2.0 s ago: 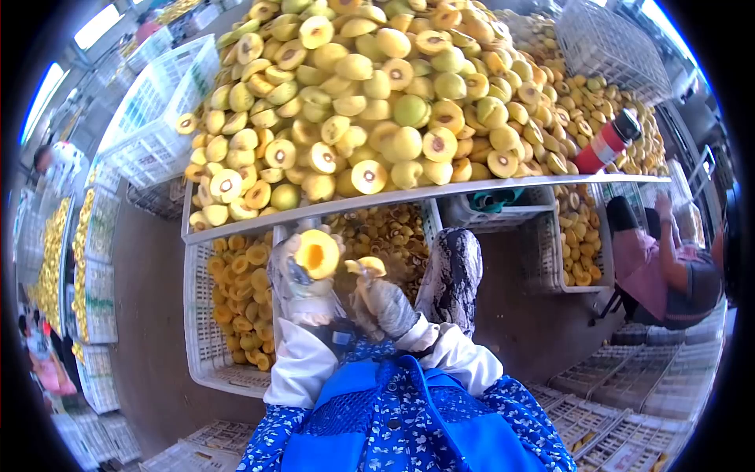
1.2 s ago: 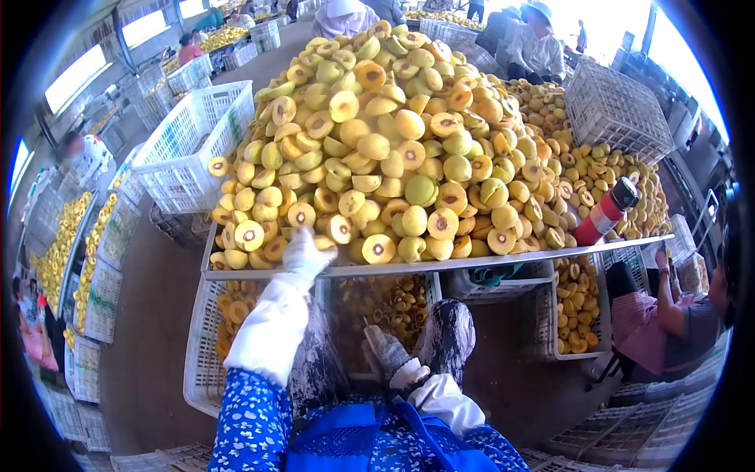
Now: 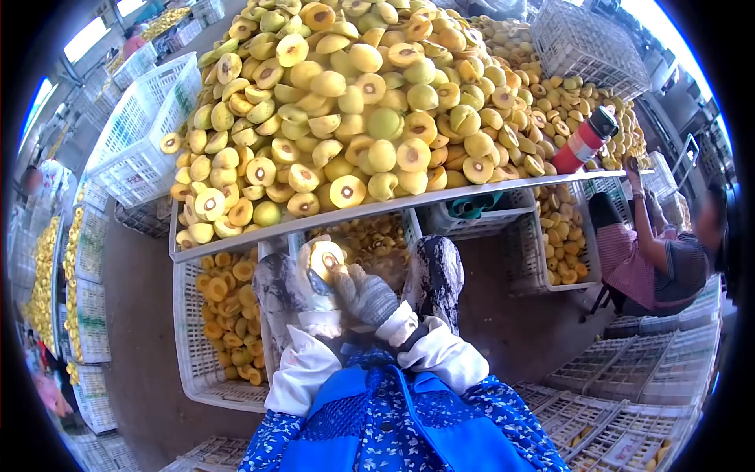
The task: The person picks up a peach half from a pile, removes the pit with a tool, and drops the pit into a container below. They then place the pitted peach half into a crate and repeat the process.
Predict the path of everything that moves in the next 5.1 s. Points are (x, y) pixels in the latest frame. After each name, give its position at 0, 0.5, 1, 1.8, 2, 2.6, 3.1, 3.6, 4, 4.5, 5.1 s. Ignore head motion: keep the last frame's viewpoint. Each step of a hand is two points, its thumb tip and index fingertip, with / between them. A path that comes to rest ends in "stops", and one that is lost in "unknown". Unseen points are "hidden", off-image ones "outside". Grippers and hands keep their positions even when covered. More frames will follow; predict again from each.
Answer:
pitting tool: (336, 271) (341, 274) (344, 275) (333, 275) (331, 275) (343, 291) (329, 304) (354, 281) (349, 277) (339, 225) (342, 270)
yellow peach half: (326, 257) (330, 261) (338, 265) (324, 265) (324, 266) (343, 268) (326, 279) hidden hidden hidden hidden
yellow peach half: (303, 177) (303, 177) (303, 177) (303, 177) (303, 177) (303, 177) (303, 177) (303, 177) (303, 177) (324, 220) (324, 252)
left hand: (314, 254)/(319, 243) (309, 258)/(325, 248) (318, 254)/(337, 255) (316, 258)/(323, 251) (316, 258)/(322, 253) (333, 254)/(345, 256) (307, 255)/(326, 261) (243, 246)/(222, 236) (322, 205)/(303, 197) (315, 215)/(323, 208) (300, 233)/(325, 236)
right hand: (341, 286)/(334, 267) (343, 291)/(337, 273) (347, 292)/(353, 288) (338, 289)/(330, 280) (336, 287)/(333, 286) (356, 290)/(337, 298) (335, 292)/(319, 309) (363, 273)/(350, 297) (351, 272)/(346, 297) (336, 243)/(342, 218) (334, 283)/(334, 272)

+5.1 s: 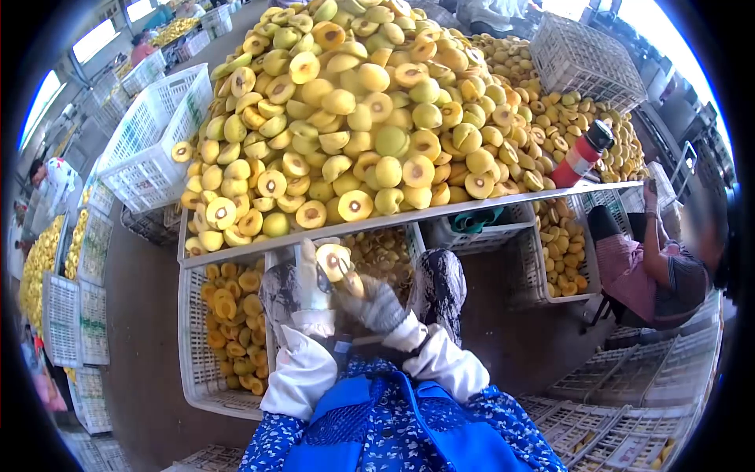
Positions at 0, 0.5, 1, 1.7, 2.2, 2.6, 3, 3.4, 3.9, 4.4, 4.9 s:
pitting tool: (350, 278) (348, 282) (362, 298) (348, 295) (378, 293) (377, 268) (356, 272) (359, 278) (364, 275) (359, 281) (358, 282)
yellow peach half: (334, 261) (340, 268) (355, 279) (268, 279) hidden hidden hidden hidden hidden hidden hidden
yellow peach half: (355, 205) (355, 205) (355, 205) (355, 205) (353, 199) (334, 228) (345, 258) (354, 260) (361, 257) (363, 266) (359, 267)
left hand: (312, 242)/(335, 246) (314, 256)/(335, 254) (348, 253)/(368, 266) (248, 258)/(259, 256) (364, 210)/(352, 184) (322, 216)/(327, 209) (328, 248)/(341, 240) (326, 241)/(350, 246) (339, 248)/(352, 243) (355, 261)/(358, 248) (337, 246)/(355, 247)
right hand: (342, 291)/(342, 281) (345, 294)/(353, 287) (367, 288)/(359, 313) (352, 307)/(358, 305) (374, 290)/(373, 294) (379, 281)/(375, 281) (357, 282)/(357, 273) (356, 289)/(363, 284) (364, 284)/(358, 281) (364, 293)/(374, 283) (361, 292)/(351, 293)

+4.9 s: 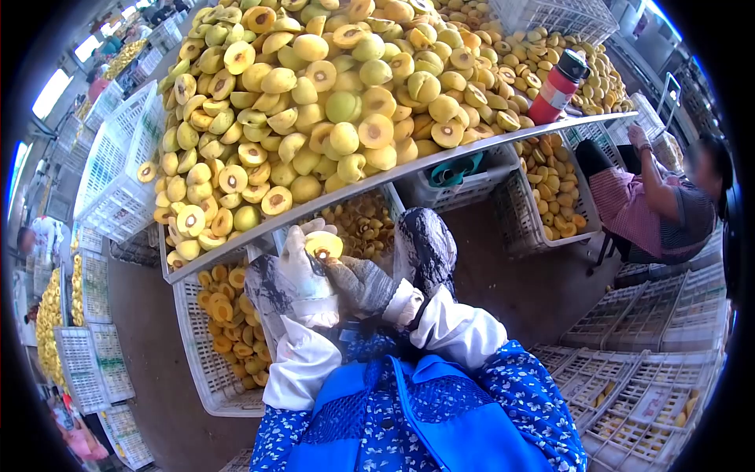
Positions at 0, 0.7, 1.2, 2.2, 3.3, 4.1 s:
pitting tool: (328, 261) (323, 275) (330, 272) (305, 258) (334, 263) (343, 275)
yellow peach half: (276, 201) (276, 201) (276, 201) (295, 228) (328, 248) hidden
left hand: (295, 228)/(316, 225) (293, 241)/(320, 239) (210, 266)/(203, 262) (288, 224)/(293, 214) (301, 237)/(313, 237) (240, 241)/(224, 239)
right hand: (331, 271)/(324, 273) (329, 279)/(326, 298) (323, 281)/(326, 283) (325, 273)/(314, 271) (334, 274)/(326, 272) (349, 267)/(342, 293)

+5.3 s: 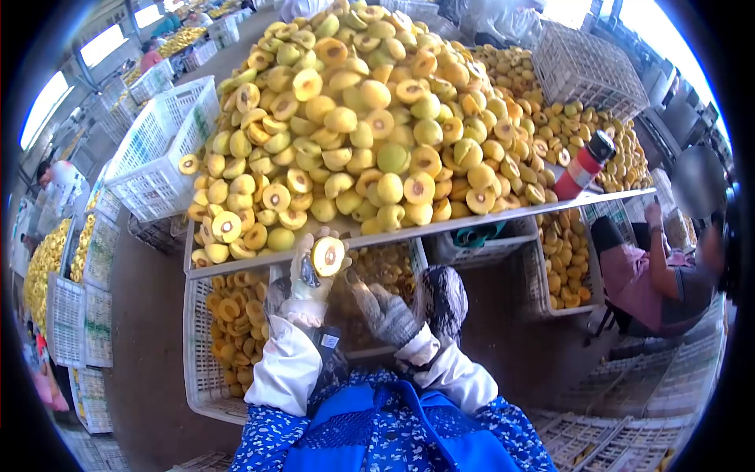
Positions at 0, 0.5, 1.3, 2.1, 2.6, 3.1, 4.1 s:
pitting tool: (353, 280) (347, 287) (363, 297) (353, 311) (353, 326) (358, 312) (344, 278)
yellow peach half: (328, 255) (336, 274) (355, 279) (353, 300) (358, 303) hidden hidden
yellow peach half: (276, 197) (276, 197) (276, 197) (276, 197) (276, 197) (276, 197) (313, 258)
left hand: (305, 239)/(325, 234) (317, 261)/(335, 262) (346, 264)/(359, 261) (346, 285)/(357, 283) (349, 290)/(356, 288) (241, 277)/(223, 269) (293, 246)/(314, 244)
right hand: (362, 300)/(358, 295) (347, 295)/(357, 292) (380, 283)/(366, 284) (357, 320)/(349, 317) (358, 305)/(349, 332) (352, 314)/(357, 308) (354, 290)/(359, 287)

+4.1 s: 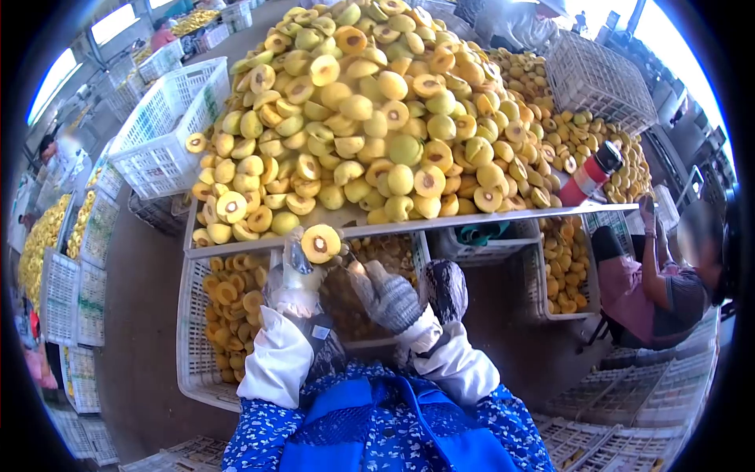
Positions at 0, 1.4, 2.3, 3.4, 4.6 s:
pitting tool: (352, 264) (356, 280) (355, 308) (379, 282) (359, 286)
yellow peach half: (320, 243) (347, 266) (335, 288) hidden hidden
yellow peach half: (308, 168) (308, 168) (308, 168) (316, 210) (354, 269)
left hand: (301, 229)/(322, 229) (331, 243)/(351, 253) (315, 269)/(336, 269) (301, 200)/(318, 200) (326, 253)/(354, 256)
right hand: (361, 278)/(365, 275) (358, 293)/(352, 282) (370, 294)/(349, 316) (378, 285)/(376, 284) (358, 301)/(362, 291)

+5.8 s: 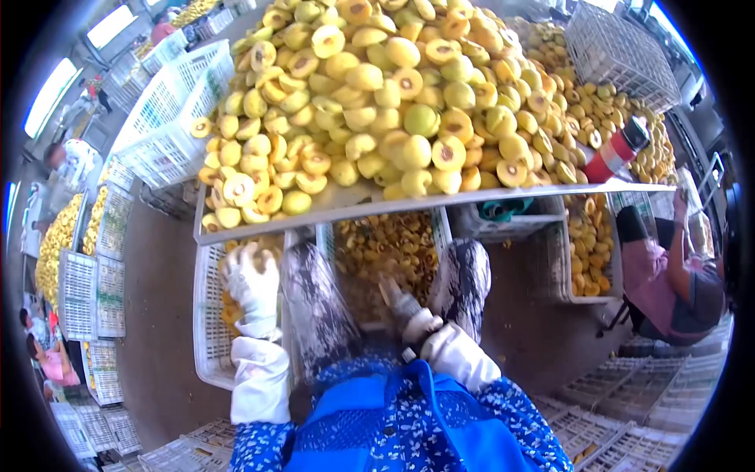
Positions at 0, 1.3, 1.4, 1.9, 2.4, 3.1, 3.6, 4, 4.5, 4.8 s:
pitting tool: (387, 288) (372, 254) (368, 255) (370, 268) (381, 286) (400, 259) (370, 255) (365, 261) (375, 270) (374, 273)
yellow peach half: hidden (357, 239) (357, 241) (361, 248) (378, 261) hidden hidden hidden hidden hidden
yellow peach half: hidden hidden hidden hidden hidden (347, 156) (351, 235) (360, 247) (370, 253) (379, 262)
left hand: (267, 250)/(252, 247) (350, 229)/(360, 221) (338, 227)/(357, 225) (337, 235)/(359, 234) (365, 231)/(395, 245) (370, 166)/(346, 144) (334, 234)/(331, 224) (334, 239)/(352, 234) (345, 244)/(362, 239) (362, 241)/(381, 249)
right hand: (378, 278)/(371, 295) (371, 263)/(375, 261) (371, 267)/(367, 255) (376, 275)/(375, 267) (388, 279)/(382, 306) (405, 255)/(394, 278) (376, 268)/(379, 262) (368, 272)/(374, 271) (372, 281)/(382, 277) (385, 291)/(375, 281)

